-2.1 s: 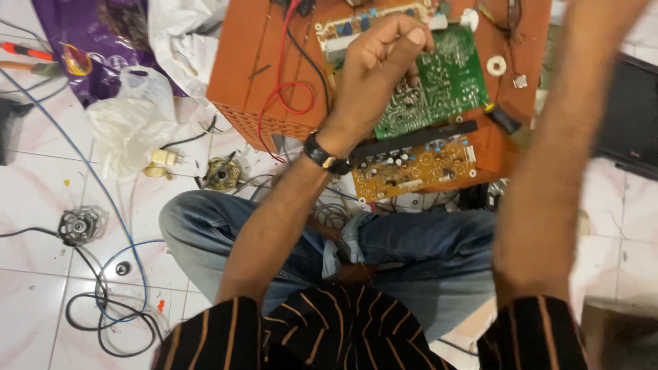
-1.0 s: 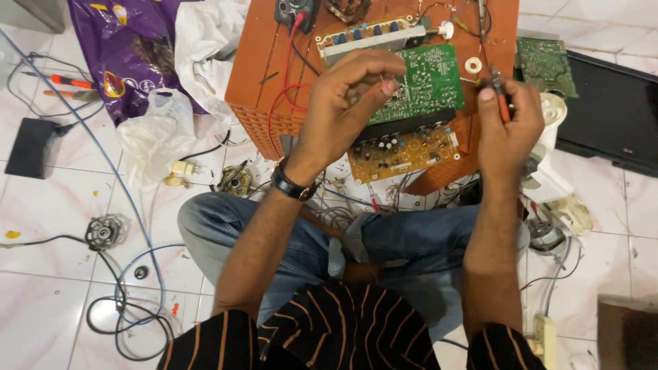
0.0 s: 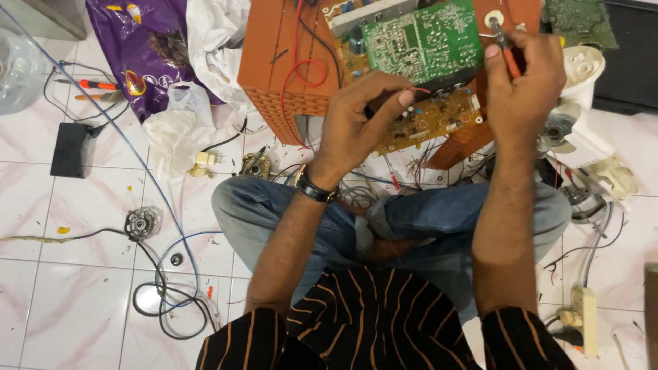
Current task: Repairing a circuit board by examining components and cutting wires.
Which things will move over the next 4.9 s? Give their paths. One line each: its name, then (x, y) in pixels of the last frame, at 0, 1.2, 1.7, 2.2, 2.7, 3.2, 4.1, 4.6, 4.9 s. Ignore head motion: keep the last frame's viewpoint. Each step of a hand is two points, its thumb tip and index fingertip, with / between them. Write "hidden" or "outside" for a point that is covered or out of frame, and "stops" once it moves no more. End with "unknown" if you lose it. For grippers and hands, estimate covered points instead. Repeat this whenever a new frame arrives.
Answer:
orange-handled wire cutters: (506, 50) (451, 143) (443, 133) (444, 131) (442, 129) (440, 131) stops
short thin red wire: (413, 89) (427, 95) (427, 102) (427, 100) (426, 101) (427, 100) (420, 103) (421, 102) (416, 102)
left hand: (408, 95)/(410, 87) (422, 99)/(422, 91) (423, 106)/(421, 102) (421, 107)/(421, 101) (424, 108)/(420, 103) (423, 107)/(420, 98) (415, 107)/(414, 105) (414, 108)/(412, 107) (411, 106)/(407, 104)
right hand: (495, 55)/(509, 42) (438, 139)/(454, 118) (429, 133)/(442, 115) (428, 131)/(441, 115) (427, 129)/(437, 117) (424, 129)/(435, 122) (421, 132)/(436, 118) (420, 131)/(431, 124) (419, 129)/(423, 125)

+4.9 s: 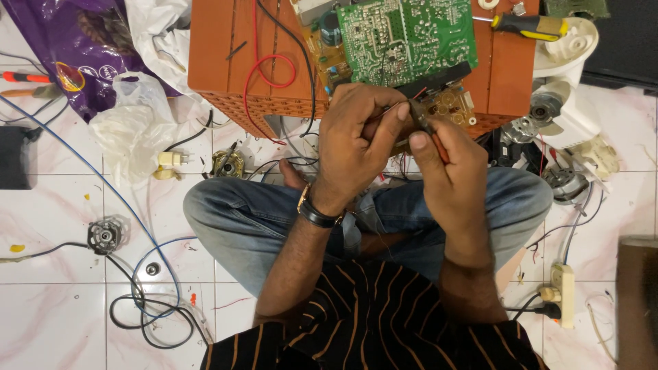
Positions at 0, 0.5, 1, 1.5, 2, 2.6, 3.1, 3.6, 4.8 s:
short thin red wire: (409, 101) (409, 97) (403, 93) (405, 89) (408, 91) (411, 90) (410, 90) (412, 93) (407, 85)
left hand: (404, 106)/(399, 104) (402, 105)/(397, 100) (395, 101)/(392, 96) (398, 95)/(394, 91) (402, 95)/(398, 88) (404, 98)/(399, 91) (403, 93)/(400, 90) (402, 100)/(402, 95) (393, 87)/(392, 101)
right hand: (413, 132)/(416, 122) (410, 131)/(421, 122) (411, 127)/(427, 108) (412, 123)/(424, 106) (408, 125)/(417, 110) (407, 122)/(417, 110) (409, 122)/(420, 110) (410, 126)/(427, 113) (409, 122)/(427, 114)

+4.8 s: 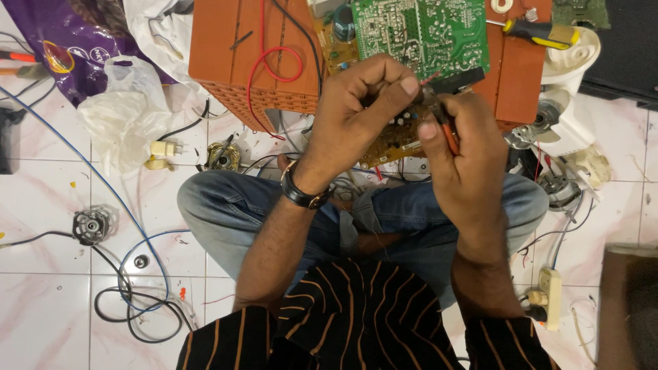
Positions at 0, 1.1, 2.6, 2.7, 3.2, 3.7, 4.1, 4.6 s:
orange-handled wire cutters: (442, 120) (435, 118) (443, 97) (447, 100) (442, 101) (438, 99) (437, 100) (442, 95)
short thin red wire: (423, 82) (419, 86) (424, 75) (427, 71) (427, 69) (422, 68) (422, 70) (425, 64)
left hand: (409, 84)/(406, 98) (404, 82)/(388, 106) (419, 81)/(419, 70) (419, 79)/(419, 68) (416, 76)/(415, 64) (412, 75)/(410, 66) (413, 78)/(411, 67) (416, 70)/(416, 59)
right hand: (421, 121)/(439, 113) (413, 119)/(436, 103) (432, 105)/(437, 92) (436, 105)/(442, 89) (424, 104)/(442, 89) (418, 103)/(438, 92) (417, 101)/(438, 92) (426, 93)/(449, 79)

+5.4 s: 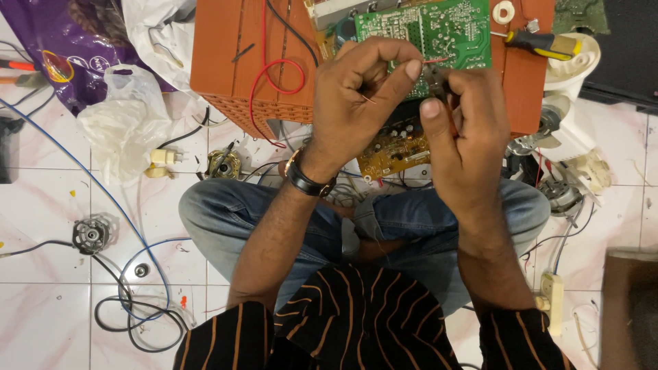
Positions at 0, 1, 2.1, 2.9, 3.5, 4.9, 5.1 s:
orange-handled wire cutters: (443, 89) (447, 87) (451, 78) (444, 93) (447, 79) (451, 70) (452, 68)
short thin red wire: (426, 63) (428, 61) (428, 51) (424, 68) (429, 61) (436, 55) (438, 53)
left hand: (416, 69)/(415, 57) (418, 63)/(418, 59) (411, 59)/(419, 69) (403, 61)/(411, 81) (419, 65)/(416, 66) (431, 60)/(424, 53) (434, 60)/(432, 47)
right hand: (425, 99)/(440, 90) (427, 82)/(452, 77) (427, 88)/(453, 71) (415, 94)/(444, 79) (428, 91)/(450, 81) (432, 75)/(453, 69) (434, 77)/(453, 72)

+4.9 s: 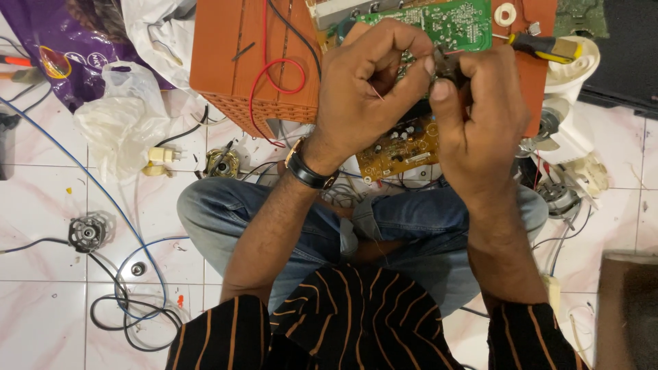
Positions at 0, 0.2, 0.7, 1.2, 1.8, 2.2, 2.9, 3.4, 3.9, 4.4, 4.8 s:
orange-handled wire cutters: (449, 72) (450, 70) (461, 70) (459, 70) (456, 62) (448, 61) (527, 58) (533, 107) (512, 100) (537, 109) (492, 99)
short thin red wire: (434, 58) (436, 55) (446, 45) (445, 44) (444, 33) (451, 30) (463, 23) (463, 46) (457, 78) (455, 41) (455, 42)
left hand: (429, 62)/(422, 56) (433, 62)/(431, 50) (435, 57)/(451, 38) (435, 53)/(454, 38) (439, 36)/(457, 30) (432, 13)/(453, 17) (458, 27)/(466, 18) (468, 45)/(479, 26) (471, 75)/(491, 28) (447, 60)/(446, 50) (447, 57)/(446, 47)
right hand: (431, 77)/(451, 71) (433, 78)/(451, 74) (436, 77)/(469, 61) (436, 72)/(468, 59) (448, 67)/(467, 47) (446, 66)/(453, 42) (498, 45)/(508, 54) (497, 94)/(494, 78) (472, 72)/(486, 83) (574, 101)/(546, 75) (466, 89)/(462, 81)

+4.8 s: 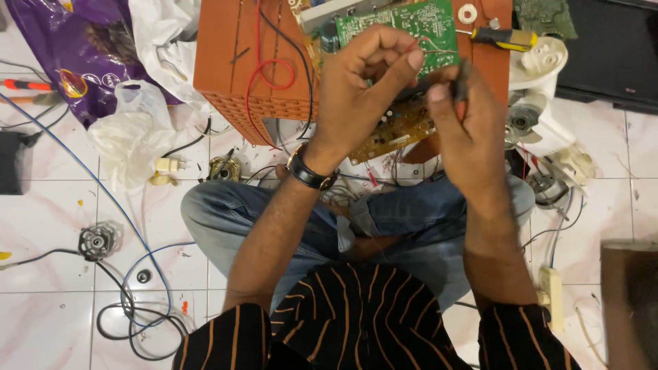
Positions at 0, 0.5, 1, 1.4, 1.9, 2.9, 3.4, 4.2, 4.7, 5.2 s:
orange-handled wire cutters: (461, 95) (439, 92) (434, 90) (436, 89) (437, 87) (433, 92) (431, 89) (430, 92) (437, 95) (440, 93)
short thin red wire: (422, 45) (418, 46) (417, 48) (420, 53) (421, 53) (405, 49) (404, 49) (401, 52) (412, 54) (415, 57)
left hand: (416, 59)/(415, 51) (412, 57)/(411, 50) (412, 60)/(411, 53) (414, 64)/(413, 55) (414, 66)/(414, 57) (405, 60)/(410, 64) (403, 62)/(410, 66) (408, 65)/(408, 65) (426, 79)/(406, 74) (428, 70)/(390, 80)
right hand: (436, 87)/(434, 81) (414, 90)/(428, 83) (415, 95)/(421, 88) (418, 92)/(421, 90) (421, 90)/(424, 91) (413, 88)/(433, 87) (414, 86)/(436, 91) (410, 88)/(425, 91) (417, 94)/(421, 90) (415, 98)/(415, 102)

